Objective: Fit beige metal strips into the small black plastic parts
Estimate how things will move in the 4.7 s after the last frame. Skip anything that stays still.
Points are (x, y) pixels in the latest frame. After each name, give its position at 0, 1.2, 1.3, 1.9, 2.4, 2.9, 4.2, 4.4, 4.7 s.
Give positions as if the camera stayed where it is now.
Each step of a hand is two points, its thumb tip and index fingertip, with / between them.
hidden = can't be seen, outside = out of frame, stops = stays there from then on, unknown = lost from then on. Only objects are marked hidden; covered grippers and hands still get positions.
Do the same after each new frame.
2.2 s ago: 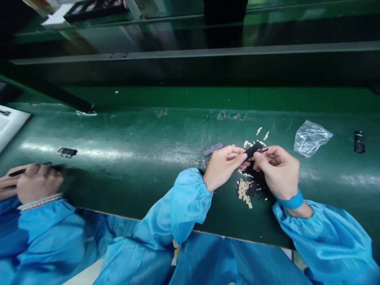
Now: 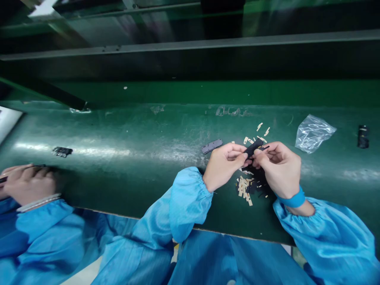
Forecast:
left hand: (250, 156)/(247, 153) (250, 158)/(246, 155) (249, 157)/(246, 154) (250, 157)/(247, 151) (248, 159)/(242, 157) (248, 161)/(242, 160) (247, 159)/(244, 157) stops
right hand: (253, 151)/(262, 154) (253, 152)/(259, 151) (254, 152)/(262, 146) (249, 151)/(254, 151) (255, 151)/(257, 145) (255, 154)/(256, 157) (261, 151)/(269, 140) (262, 149)/(263, 152) (258, 151)/(261, 155)

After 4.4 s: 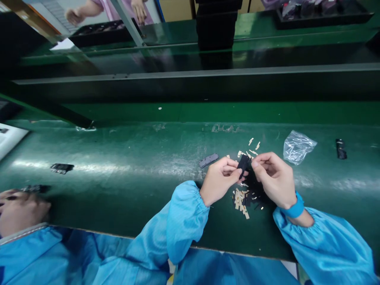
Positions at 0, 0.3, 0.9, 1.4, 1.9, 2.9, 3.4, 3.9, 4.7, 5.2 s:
black plastic part: (244, 165) (245, 165) (247, 166) (248, 168) (246, 170) (270, 130) (280, 111) stops
left hand: (247, 170)/(239, 169) (248, 173)/(241, 171) (249, 173)/(242, 171) (249, 174)/(243, 173) (244, 173)/(243, 173) (205, 160)/(215, 157) unknown
right hand: (254, 162)/(255, 164) (251, 163)/(253, 167) (251, 163)/(254, 166) (249, 166)/(251, 166) (253, 167)/(251, 167) (272, 130)/(271, 138) (248, 171)/(249, 169) (251, 167)/(248, 171) (247, 172)/(245, 174) (250, 166)/(249, 167)

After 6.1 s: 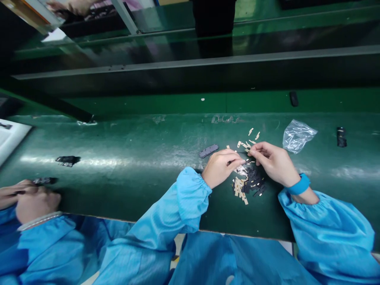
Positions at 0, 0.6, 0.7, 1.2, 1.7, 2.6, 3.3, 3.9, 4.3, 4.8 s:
small beige and black strip: (248, 151) (243, 153) (242, 153) (241, 156) (241, 155) (245, 155) (242, 156) (239, 149) (245, 156) (250, 149)
left hand: (244, 161)/(243, 163) (239, 154)/(239, 149) (240, 153)/(239, 151) (239, 153)/(238, 151) (236, 157)/(240, 158) (235, 153)/(240, 147) (241, 156)/(241, 157) (235, 153)/(235, 151) (239, 160)/(238, 156) (211, 146)/(209, 142)
right hand: (250, 152)/(250, 154) (246, 154)/(246, 154) (244, 155)/(244, 156) (241, 159)/(242, 160) (243, 158)/(243, 160) (249, 157)/(248, 158) (246, 158)/(242, 157) (258, 147)/(256, 149) (247, 154)/(249, 164) (253, 147)/(256, 152)

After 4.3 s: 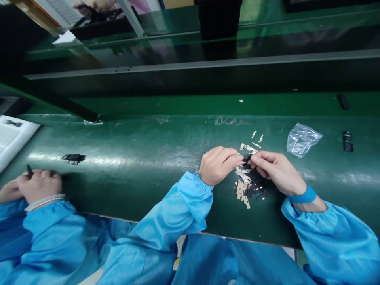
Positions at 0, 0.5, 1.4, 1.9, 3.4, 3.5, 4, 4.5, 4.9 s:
black plastic part: (212, 151) (212, 150) (236, 151) (247, 153) stops
small beige and black strip: (248, 158) (253, 152) (250, 153) (250, 159) hidden hidden hidden hidden hidden
left hand: (242, 162)/(241, 158) (214, 148)/(211, 144) (237, 152)/(229, 148) (246, 160)/(242, 156) (248, 163)/(244, 158) stops
right hand: (250, 156)/(252, 167) (257, 150)/(259, 154) (252, 154)/(255, 156) (249, 155)/(255, 157) (250, 158)/(258, 160) stops

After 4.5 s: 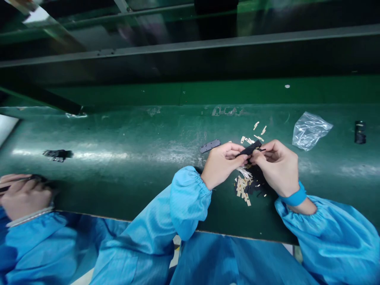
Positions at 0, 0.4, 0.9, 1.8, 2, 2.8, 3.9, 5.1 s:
right hand: (252, 152)/(260, 155) (252, 151)/(260, 154) (252, 151)/(258, 153) (256, 151)/(257, 145) (255, 151)/(254, 145) (252, 156)/(251, 157) (254, 155)/(255, 157) (253, 154)/(257, 157)

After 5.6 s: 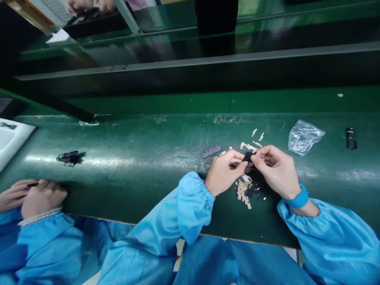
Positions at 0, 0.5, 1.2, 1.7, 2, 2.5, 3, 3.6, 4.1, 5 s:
black plastic part: (248, 158) (248, 159) (249, 164) (247, 166) (248, 167) (247, 158) (267, 101) stops
black plastic part: (212, 151) (212, 151) (212, 151) (212, 151) (212, 151) (212, 151) (215, 148) (214, 143) (233, 157) (232, 149)
small beige and black strip: hidden hidden hidden hidden hidden hidden hidden (242, 173) (247, 162) (246, 160)
left hand: (248, 164)/(244, 162) (253, 163)/(245, 161) (252, 165)/(246, 165) (248, 165)/(246, 165) (248, 165)/(244, 166) (248, 157)/(242, 158) (219, 154)/(217, 143) (214, 143)/(215, 142) (238, 159)/(237, 158) (237, 150)/(236, 153)
right hand: (251, 157)/(256, 158) (252, 157)/(256, 158) (254, 158)/(256, 161) (256, 160)/(255, 160) (253, 162)/(253, 160) (251, 156)/(258, 159) (256, 147)/(257, 148) (244, 177)/(245, 174) (248, 164)/(253, 168) (247, 162)/(251, 165)

